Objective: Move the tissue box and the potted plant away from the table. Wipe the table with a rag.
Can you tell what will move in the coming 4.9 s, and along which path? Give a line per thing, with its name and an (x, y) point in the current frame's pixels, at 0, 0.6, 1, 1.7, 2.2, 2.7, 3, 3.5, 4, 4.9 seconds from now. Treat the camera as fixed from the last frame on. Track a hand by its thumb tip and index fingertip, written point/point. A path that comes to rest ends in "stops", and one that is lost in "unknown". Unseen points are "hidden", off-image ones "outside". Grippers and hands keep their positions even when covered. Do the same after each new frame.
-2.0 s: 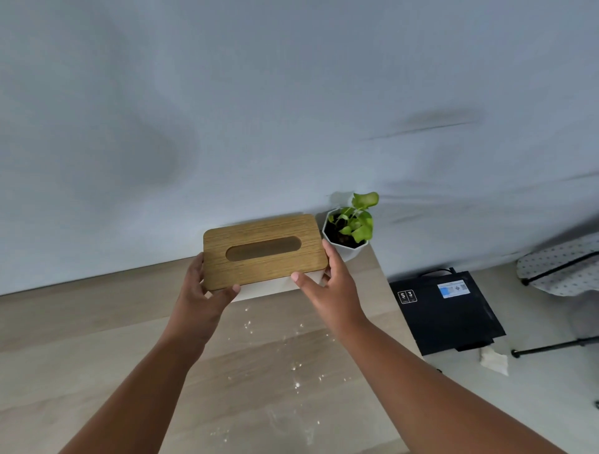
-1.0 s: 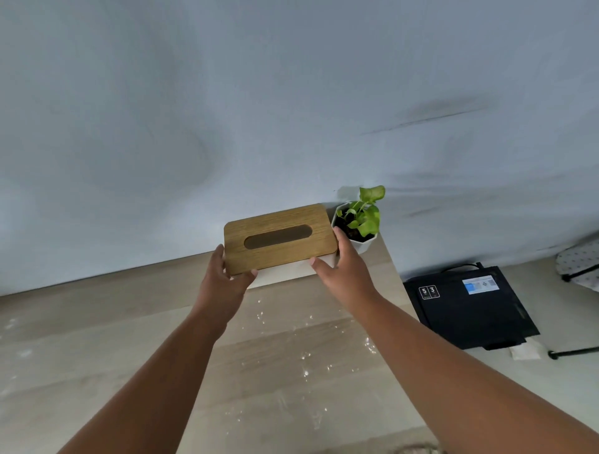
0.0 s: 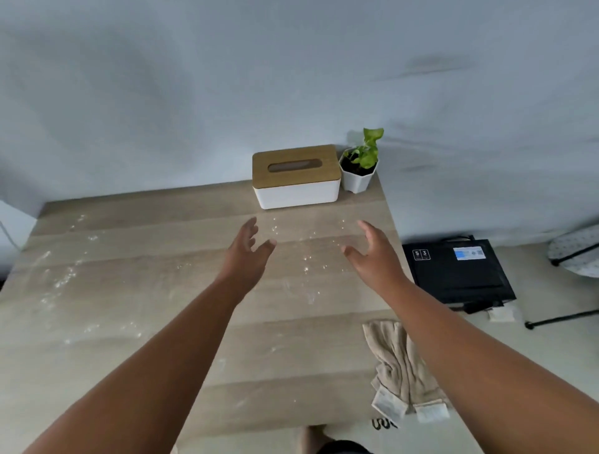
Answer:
beige rag with white tags: (402, 367) (398, 345) (394, 348) (395, 349) (391, 324) (377, 267) (367, 233) (363, 226) (363, 242) (379, 268)
left hand: (272, 239)/(254, 218) (302, 403)/(288, 365) (317, 378)/(290, 340) (323, 362)/(291, 334) stops
right hand: (345, 246)/(360, 221) (382, 378)/(389, 342) (377, 382)/(383, 344) (374, 367)/(374, 330) (365, 333)/(365, 300) (352, 271)/(355, 245) (344, 239)/(347, 218) (342, 233)/(344, 212) (345, 253)/(346, 231) (363, 276)/(362, 255)

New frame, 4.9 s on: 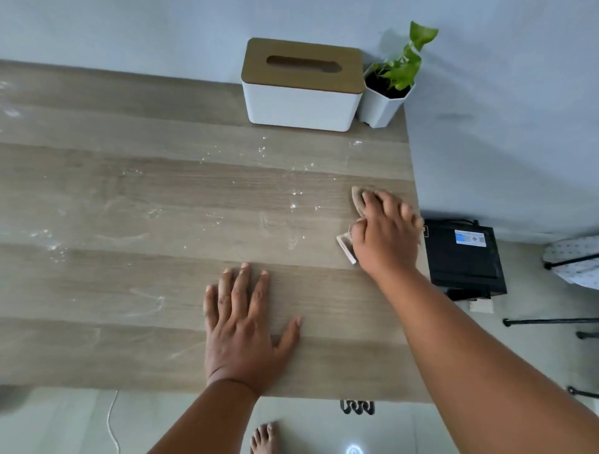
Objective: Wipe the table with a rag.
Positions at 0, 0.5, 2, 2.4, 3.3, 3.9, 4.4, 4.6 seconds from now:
white tissue box with wooden lid: (302, 85) (302, 85) (302, 85) (302, 85) (302, 85) (263, 86) (294, 85) (295, 86)
beige rag with white tags: (382, 223) (357, 161) (360, 168) (359, 158) (335, 206) stops
right hand: (364, 224)/(367, 200) (345, 167)/(347, 152) (346, 172)/(338, 152) (340, 158)/(340, 146) (310, 180)/(322, 161) (277, 111)/(277, 67) (312, 106)/(311, 63) (310, 109)/(318, 60)

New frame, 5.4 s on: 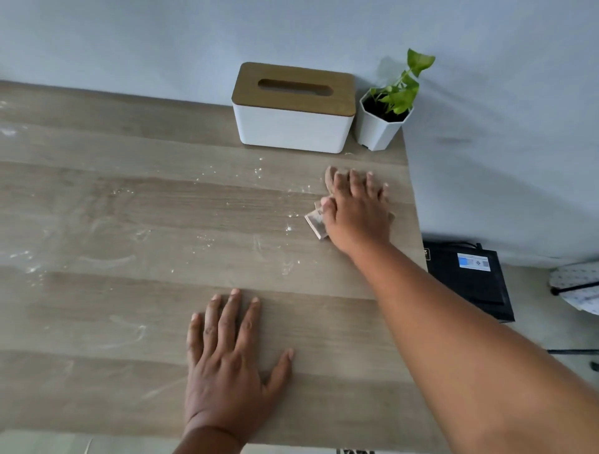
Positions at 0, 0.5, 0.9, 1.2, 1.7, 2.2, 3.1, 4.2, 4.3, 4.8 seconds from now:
beige rag with white tags: (351, 204) (349, 264) (290, 234) (311, 260) (314, 332) (338, 272) (365, 287) (355, 220) (349, 255) (279, 179)
right hand: (329, 198)/(340, 175) (336, 268)/(327, 237) (268, 236)/(269, 210) (305, 264)/(296, 232) (304, 333)/(290, 298) (311, 272)/(313, 240) (345, 291)/(344, 260) (340, 224)/(345, 204) (331, 259)/(335, 235) (261, 186)/(265, 168)

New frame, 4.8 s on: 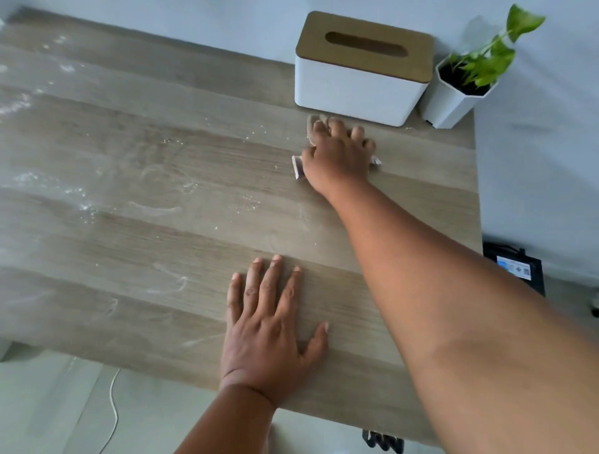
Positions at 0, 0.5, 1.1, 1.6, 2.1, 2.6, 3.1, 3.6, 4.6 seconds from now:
beige rag with white tags: (332, 146) (347, 152) (354, 183) (352, 208) (344, 275) (359, 282) (359, 282) (359, 282) (255, 281)
left hand: (321, 327)/(292, 274) (321, 324)/(291, 271) (322, 322)/(291, 269) (321, 322)/(290, 269) (317, 324)/(292, 273) (321, 329)/(295, 274) (320, 327)/(295, 273) (353, 297)/(321, 244) (315, 284)/(283, 235)
right hand: (313, 150)/(318, 133) (328, 154)/(326, 133) (340, 187)/(334, 161) (342, 214)/(333, 187) (332, 291)/(328, 255) (389, 356)/(426, 313) (389, 354)/(422, 315) (387, 349)/(418, 304) (389, 331)/(417, 294)

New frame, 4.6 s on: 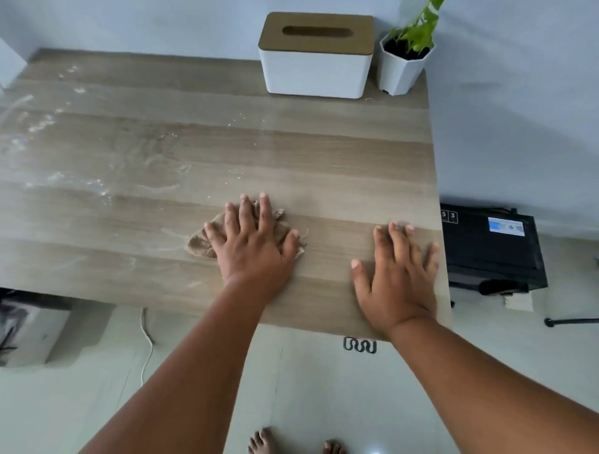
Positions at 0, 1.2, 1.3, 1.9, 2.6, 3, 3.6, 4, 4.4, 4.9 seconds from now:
beige rag with white tags: (243, 236) (249, 197) (240, 210) (279, 153) (283, 137) (244, 170) (262, 184) (231, 157) (237, 179) (233, 137)
left hand: (292, 230)/(262, 196) (284, 211)/(279, 179) (272, 226)/(263, 187) (307, 161)/(298, 131) (306, 138)/(303, 115) (264, 182)/(262, 150) (284, 202)/(283, 167) (259, 163)/(243, 133) (265, 198)/(251, 164) (268, 144)/(246, 114)
right hand: (357, 262)/(382, 232) (315, 200)/(353, 180) (316, 201)/(355, 180) (317, 203)/(354, 181) (313, 199)/(353, 182) (313, 199)/(352, 183) (318, 199)/(352, 181) stops

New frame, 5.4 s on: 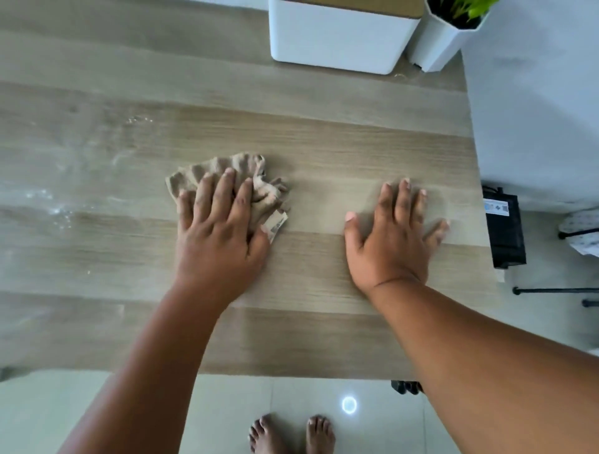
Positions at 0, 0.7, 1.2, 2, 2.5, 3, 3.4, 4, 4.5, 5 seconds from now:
beige rag with white tags: (230, 197) (219, 155) (148, 309) (249, 194) (200, 91) (184, 139) (223, 89) (188, 252) (203, 144) (226, 162)
left hand: (261, 232)/(242, 186) (252, 164)/(230, 129) (176, 313)/(154, 288) (269, 221)/(264, 176) (229, 100)/(209, 68) (215, 159)/(200, 117) (247, 104)/(236, 62) (216, 283)/(199, 226) (236, 161)/(210, 114) (262, 186)/(232, 137)
right hand: (355, 214)/(391, 186) (353, 214)/(389, 186) (353, 214)/(387, 189) (351, 214)/(387, 189) (353, 212)/(390, 184) (351, 215)/(386, 188) (354, 212)/(390, 184) (350, 208)/(391, 179) (347, 205)/(389, 173) (344, 194)/(386, 166)

